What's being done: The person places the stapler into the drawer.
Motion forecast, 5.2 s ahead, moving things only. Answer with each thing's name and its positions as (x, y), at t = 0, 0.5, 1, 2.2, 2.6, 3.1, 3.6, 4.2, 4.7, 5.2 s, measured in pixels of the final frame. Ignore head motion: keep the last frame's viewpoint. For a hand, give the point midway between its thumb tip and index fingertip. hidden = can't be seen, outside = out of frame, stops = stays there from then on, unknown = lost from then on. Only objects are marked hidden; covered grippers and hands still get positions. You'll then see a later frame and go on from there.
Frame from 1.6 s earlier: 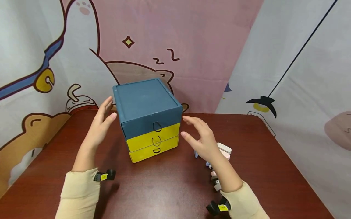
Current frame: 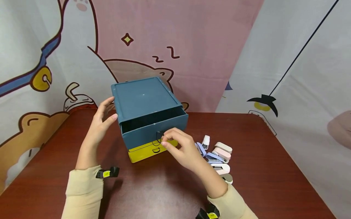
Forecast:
blue plastic drawer: (156, 130) (159, 137) (161, 141) stops
cream and olive stapler: (224, 147) (224, 147) (224, 147) (224, 147) (224, 147) (224, 148) (225, 146) (222, 139) (219, 130) (209, 118)
right hand: (165, 144) (173, 158) (179, 162) (233, 142) (233, 144) (231, 148) (233, 145) (232, 137) (230, 129) (221, 116)

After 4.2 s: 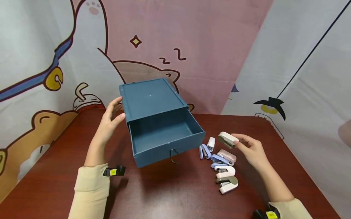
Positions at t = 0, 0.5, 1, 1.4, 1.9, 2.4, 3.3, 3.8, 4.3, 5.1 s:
cream and olive stapler: (228, 140) (225, 131) (216, 119) (198, 113) (178, 118) (174, 124) (180, 131) stops
right hand: (238, 139) (236, 130) (228, 118) (209, 112) (187, 115) (180, 120) (186, 121) (208, 120) (217, 124) (217, 136)

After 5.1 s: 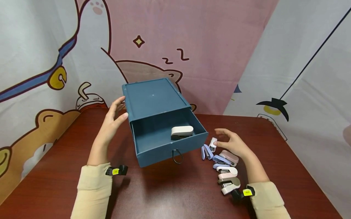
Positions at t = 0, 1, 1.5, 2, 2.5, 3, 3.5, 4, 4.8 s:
pale lavender-white stapler: (213, 144) (214, 144) (215, 139) (218, 132) (218, 127) (215, 119) (191, 116) (174, 123) (166, 132)
right hand: (219, 137) (218, 143) (220, 136) (223, 128) (224, 124) (220, 116) (197, 113) (179, 120) (169, 131)

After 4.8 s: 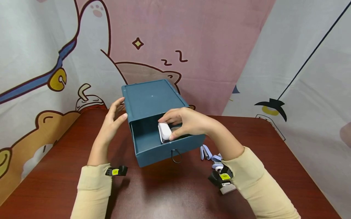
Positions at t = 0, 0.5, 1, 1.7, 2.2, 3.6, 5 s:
right hand: (167, 131) (168, 133) (176, 125) (207, 124) (220, 134) (232, 153) (231, 153)

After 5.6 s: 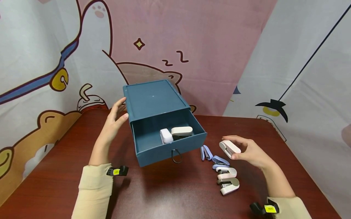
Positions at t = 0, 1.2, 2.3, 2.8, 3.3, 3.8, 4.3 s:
light pink stapler: (230, 149) (216, 124) (165, 122) (154, 128) (153, 134) (143, 145) (143, 145)
right hand: (231, 148) (215, 122) (163, 121) (151, 129) (150, 136) (151, 131) (168, 131)

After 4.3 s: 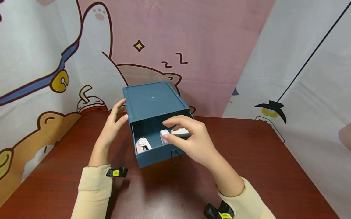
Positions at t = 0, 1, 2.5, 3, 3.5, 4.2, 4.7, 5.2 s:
blue plastic drawer: (168, 144) (168, 143) (161, 124) stops
yellow plastic drawer: hidden hidden (160, 140) (160, 140) (160, 140) (162, 143) (165, 150) (167, 156)
right hand: (168, 132) (185, 159) (168, 135) (167, 131) (169, 145) (169, 152) (174, 164) (179, 177)

